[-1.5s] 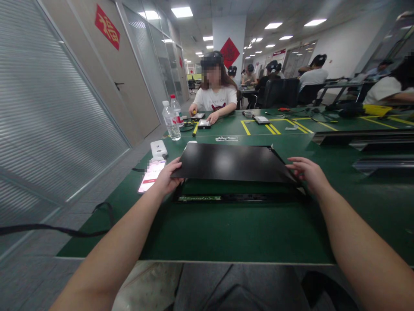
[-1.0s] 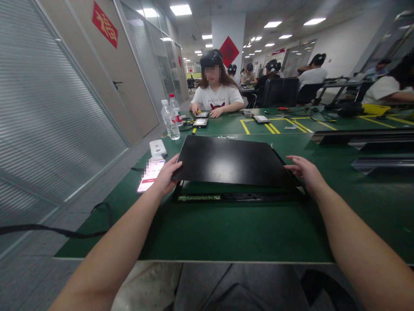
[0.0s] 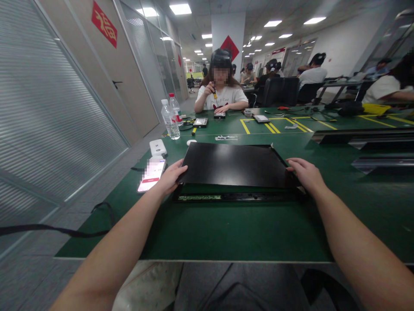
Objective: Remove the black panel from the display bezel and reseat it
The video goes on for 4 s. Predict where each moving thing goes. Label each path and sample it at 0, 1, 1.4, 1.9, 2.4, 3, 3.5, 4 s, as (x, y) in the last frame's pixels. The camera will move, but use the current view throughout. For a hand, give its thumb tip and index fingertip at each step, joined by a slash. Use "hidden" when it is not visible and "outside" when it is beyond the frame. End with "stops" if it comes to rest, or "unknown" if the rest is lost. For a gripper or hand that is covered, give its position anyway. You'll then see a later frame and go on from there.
right hand: (288, 162)/(285, 163) (289, 164)/(287, 166) (289, 164)/(287, 166) (290, 166)/(289, 169) (287, 169)/(284, 170) stops

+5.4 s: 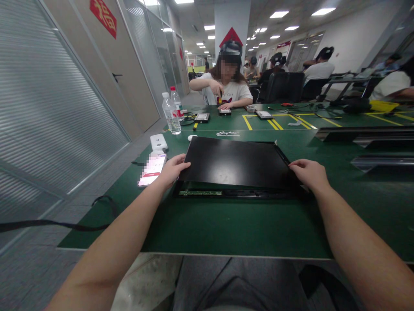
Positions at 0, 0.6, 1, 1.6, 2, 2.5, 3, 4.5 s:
left hand: (192, 164)/(191, 157) (194, 171)/(189, 168) (193, 171)/(190, 169) (194, 172)/(193, 161) (192, 188)/(197, 176) (191, 189)/(198, 176) (191, 188)/(197, 176) (186, 170)/(191, 167)

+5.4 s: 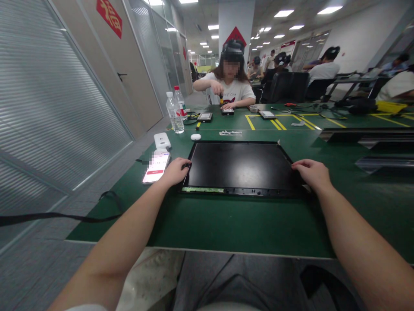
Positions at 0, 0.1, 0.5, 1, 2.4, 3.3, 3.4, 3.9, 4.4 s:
left hand: (186, 167)/(192, 162) (186, 167)/(191, 161) (185, 167)/(192, 162) (186, 168)/(192, 162) (186, 167)/(192, 165) (189, 160)/(188, 155) (191, 159)/(184, 153) (191, 157)/(191, 154) (190, 159)/(192, 155)

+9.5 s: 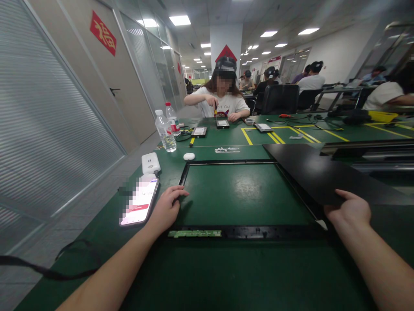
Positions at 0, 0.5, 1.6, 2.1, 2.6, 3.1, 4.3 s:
black flat display panel: (327, 171) (322, 168) (252, 180) (225, 179) (228, 180) (229, 186) (233, 186)
left hand: (179, 202)/(188, 196) (183, 204)/(191, 198) (165, 183)/(182, 176) (153, 185)/(160, 170) (169, 191)/(173, 173) (172, 193)/(178, 176) (180, 198)/(185, 180)

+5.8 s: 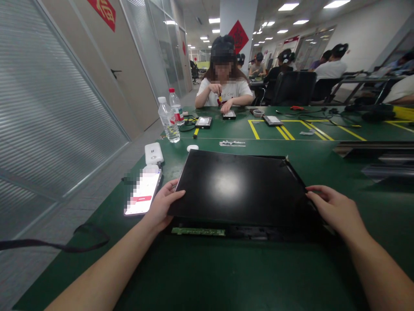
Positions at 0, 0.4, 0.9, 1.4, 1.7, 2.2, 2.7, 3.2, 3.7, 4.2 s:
left hand: (189, 192)/(185, 181) (189, 193)/(184, 180) (188, 193)/(186, 179) (183, 187)/(184, 181) (184, 188)/(184, 181) (188, 188)/(184, 181) stops

